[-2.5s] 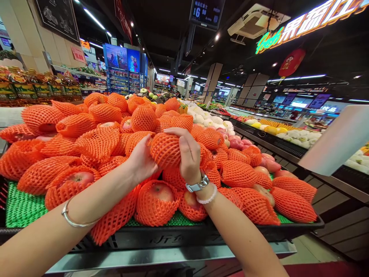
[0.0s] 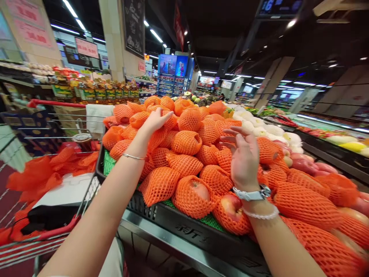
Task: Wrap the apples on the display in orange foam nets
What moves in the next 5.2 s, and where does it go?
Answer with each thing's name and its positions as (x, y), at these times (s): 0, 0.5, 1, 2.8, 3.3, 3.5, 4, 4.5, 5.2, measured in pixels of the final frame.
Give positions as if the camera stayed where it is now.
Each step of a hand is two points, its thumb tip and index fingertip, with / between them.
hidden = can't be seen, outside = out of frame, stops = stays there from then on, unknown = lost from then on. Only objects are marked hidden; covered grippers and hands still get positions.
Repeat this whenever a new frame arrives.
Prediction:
apple wrapped in orange foam net: (165, 120) (165, 121) (148, 123) stops
orange foam net: hidden hidden hidden hidden hidden (71, 181) (75, 135) (229, 120) (225, 124)
left hand: (173, 114)/(164, 111) (162, 129)/(161, 115) (73, 90)/(84, 82) (84, 164)/(84, 165) unknown
right hand: (238, 134)/(232, 129) (233, 141)/(227, 134) (218, 147)/(210, 142) (201, 152)/(196, 149) (201, 153)/(197, 152) (198, 157)/(194, 155) (206, 147)/(201, 147) (255, 132)/(247, 122) (246, 130)/(254, 127)

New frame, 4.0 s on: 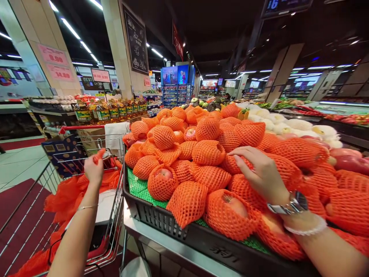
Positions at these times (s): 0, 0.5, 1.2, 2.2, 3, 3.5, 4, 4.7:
orange foam net: (99, 155) (261, 128) (254, 131) (257, 140) (268, 144) (259, 141) (276, 145) (267, 138)
left hand: (100, 158)/(97, 156) (248, 119)/(269, 120) (242, 132)/(236, 116) (256, 151)/(250, 157) (289, 158)/(282, 150) (249, 152)/(241, 154) (263, 153)/(250, 159) (262, 149)/(257, 154)
right hand: (234, 157)/(227, 157) (294, 137)/(281, 127) (280, 135)/(290, 130) (261, 154)/(261, 130) (258, 162)/(264, 127) (272, 141)/(258, 135) (281, 141)/(271, 139) outside

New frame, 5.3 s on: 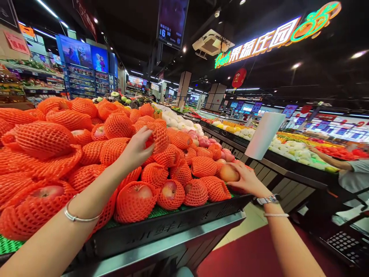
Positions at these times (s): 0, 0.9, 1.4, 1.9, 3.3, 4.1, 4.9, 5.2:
yellowish-red apple: (229, 173) (167, 126) (163, 131) (162, 138) (158, 139) (153, 144) (157, 141) (150, 140)
left hand: (155, 142)/(152, 145) (146, 141)/(148, 133) (156, 142)/(150, 130) (157, 141)/(160, 135) (142, 140)/(147, 136) (136, 133)/(136, 137) (147, 147)/(153, 131) (142, 141)/(149, 131)
right hand: (226, 180)/(225, 163) (168, 127)/(174, 122) (163, 133)/(166, 119) (167, 132)/(172, 120) (168, 133)/(169, 124) (164, 134)/(154, 131) (168, 132)/(159, 130) (161, 135)/(154, 133)

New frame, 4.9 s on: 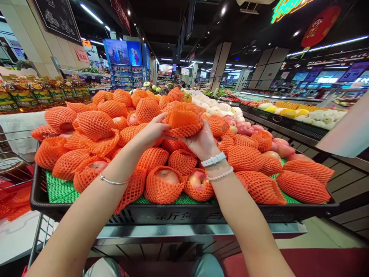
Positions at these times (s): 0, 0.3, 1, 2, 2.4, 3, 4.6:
orange foam net: (183, 120) (175, 117) (181, 119) (184, 112) (180, 112) (176, 120) (190, 114)
yellowish-red apple: (184, 122) (176, 121) (180, 123) (181, 119) (178, 118) (175, 123) (191, 114)
left hand: (174, 131)/(180, 114) (168, 125)/(175, 114) (168, 122)/(175, 120) (165, 120)/(168, 115) (162, 113)/(163, 114) unknown
right hand: (197, 114)/(186, 112) (189, 117)/(182, 116) (183, 129)/(184, 120) (188, 129)/(188, 123) (191, 119)/(185, 116) (188, 128)/(182, 124) (210, 112)/(204, 101)

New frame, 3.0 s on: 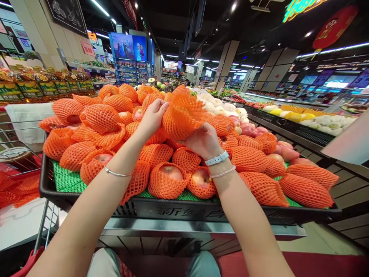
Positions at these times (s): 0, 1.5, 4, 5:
orange foam net: (183, 116) (197, 111) (187, 106) (187, 109)
yellowish-red apple: (182, 120) (198, 111) (187, 106) (188, 109)
right hand: (194, 125)/(189, 121) (219, 110)/(213, 98) (210, 107)/(209, 107) (223, 113)/(223, 90)

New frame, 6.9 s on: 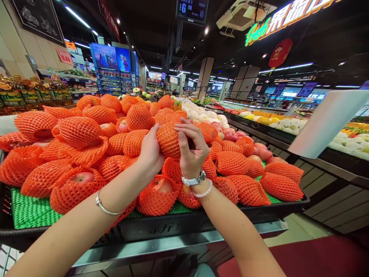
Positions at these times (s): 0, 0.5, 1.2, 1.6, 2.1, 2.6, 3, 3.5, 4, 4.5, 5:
left hand: (159, 124)/(166, 123) (161, 125)/(168, 125) (158, 130)/(165, 127) (159, 128)/(170, 122) (161, 123)/(173, 124) (165, 126)/(175, 126) (166, 129)/(175, 127) (165, 129)/(173, 128) (164, 129)/(175, 124) (167, 132)/(178, 126) (153, 129)/(171, 126)
right hand: (181, 134)/(174, 133) (179, 140)/(168, 133) (174, 131)/(164, 128) (174, 143)/(186, 108) (178, 133)/(175, 122) (192, 128)/(177, 118) (172, 137)/(172, 125) (183, 133)/(179, 129) (179, 133)/(167, 128) (191, 146)/(187, 109) (162, 145)/(169, 114)

